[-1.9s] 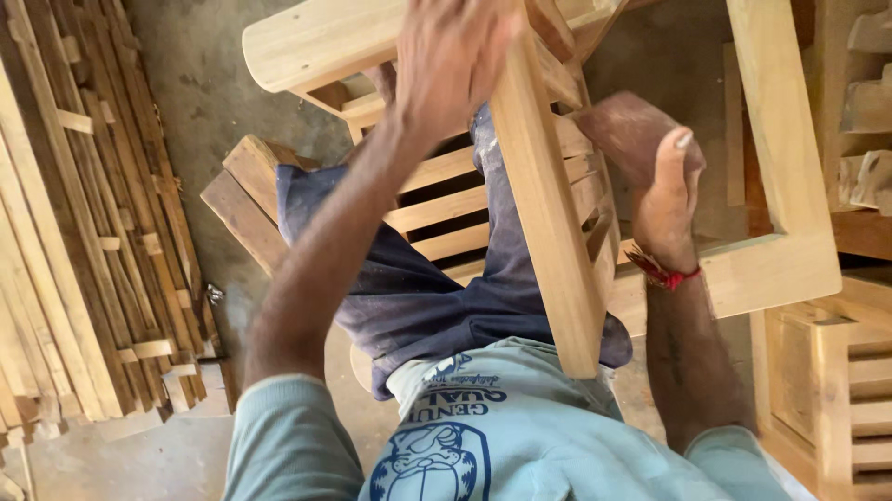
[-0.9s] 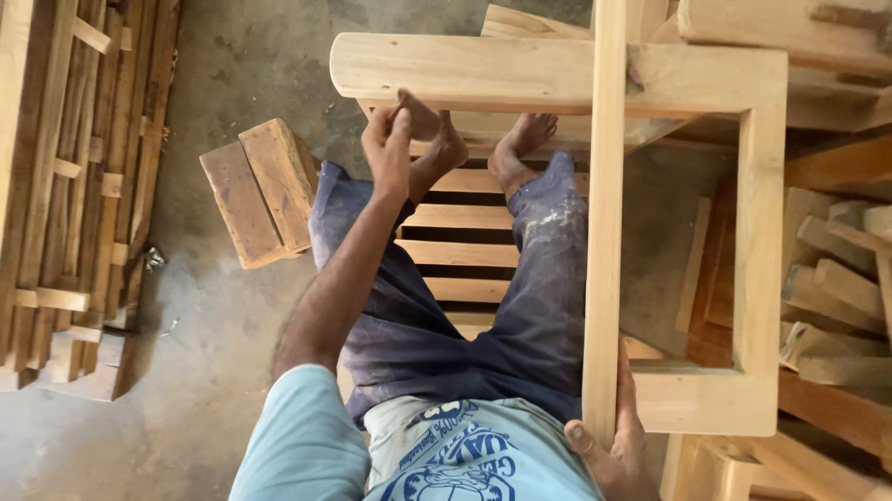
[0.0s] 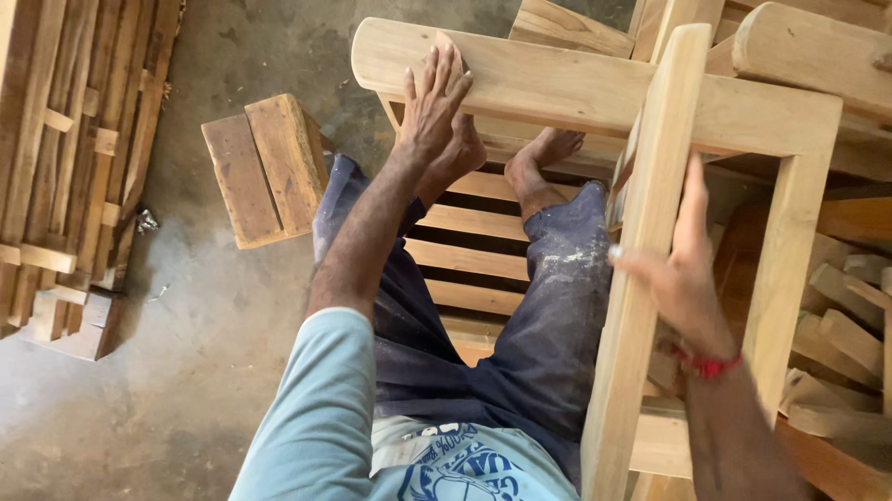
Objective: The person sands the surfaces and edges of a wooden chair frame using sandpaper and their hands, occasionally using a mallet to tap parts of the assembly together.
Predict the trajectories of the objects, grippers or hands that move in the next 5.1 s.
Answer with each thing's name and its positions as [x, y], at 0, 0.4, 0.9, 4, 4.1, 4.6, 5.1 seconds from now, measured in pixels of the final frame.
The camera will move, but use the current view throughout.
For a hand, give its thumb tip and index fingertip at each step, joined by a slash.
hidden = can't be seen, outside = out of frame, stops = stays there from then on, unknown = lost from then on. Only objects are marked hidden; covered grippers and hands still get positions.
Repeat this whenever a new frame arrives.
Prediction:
left hand: [445, 110]/[469, 75] [508, 368]/[530, 342] outside outside outside outside outside
right hand: [618, 252]/[690, 150] [672, 117]/[704, 20] [707, 115]/[756, 27] unknown

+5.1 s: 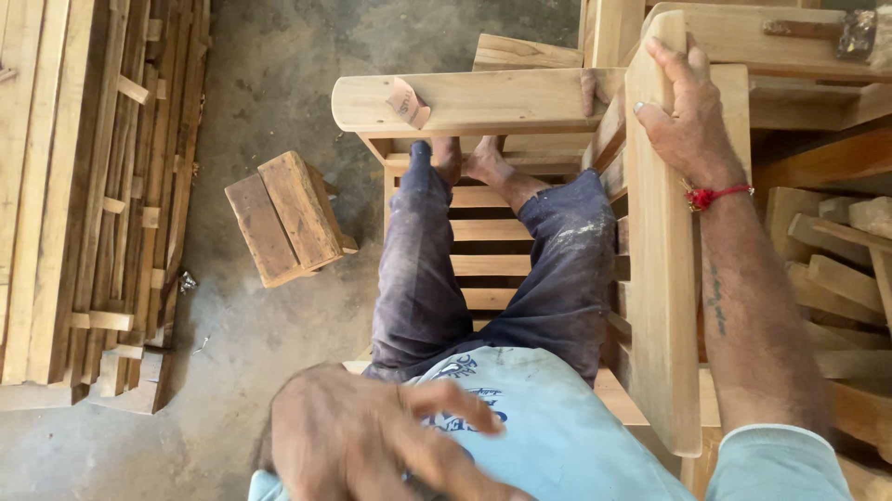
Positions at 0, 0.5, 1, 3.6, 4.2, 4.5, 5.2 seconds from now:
left hand: outside [392, 495]/[376, 481] [400, 479]/[424, 487] outside [458, 268]/[447, 216] [459, 288]/[431, 230] [432, 137]/[412, 113]

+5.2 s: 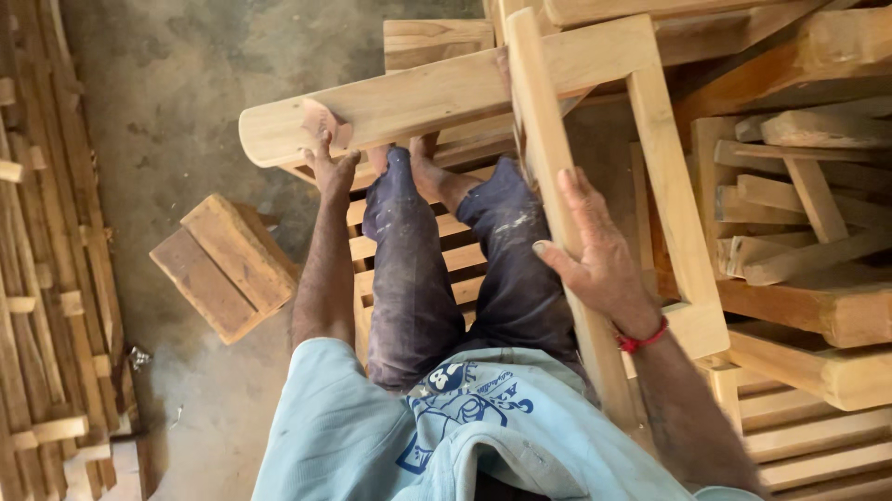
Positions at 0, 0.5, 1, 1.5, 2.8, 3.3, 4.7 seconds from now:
reddish-brown sandpaper piece: [326, 124] [341, 123] [551, 335] [554, 410] [538, 364] [491, 246] [486, 250]
left hand: [356, 155]/[328, 135] [356, 146]/[330, 124] [481, 334]/[507, 286] [485, 378]/[521, 354] [530, 405]/[463, 334] [518, 372]/[458, 316] [479, 350]/[453, 307]
right hand: [540, 247]/[567, 171] [530, 247]/[554, 178] [551, 325]/[573, 233] [547, 385]/[535, 362] [526, 401]/[513, 345] [482, 277]/[476, 223] [475, 280]/[464, 228]

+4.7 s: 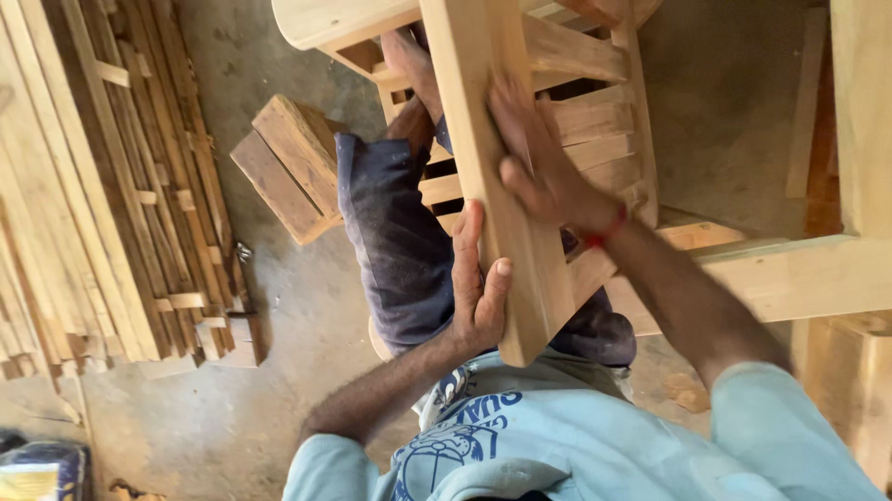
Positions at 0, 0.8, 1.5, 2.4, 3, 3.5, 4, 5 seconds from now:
reddish-brown sandpaper piece: [507, 120] [478, 35] outside outside [475, 18] [494, 91] [494, 62] [533, 253]
left hand: [502, 263]/[472, 207] [492, 262]/[468, 206] [524, 266]/[463, 196] [510, 264]/[463, 201] [507, 267]/[464, 201] [511, 270]/[464, 198] [512, 260]/[464, 180] [514, 245]/[466, 162]
right hand: [505, 172]/[498, 101] [476, 92]/[470, 22] [475, 39]/outside outside outside [493, 130]/[492, 66] [489, 100]/[491, 30] [515, 290]/[526, 218]

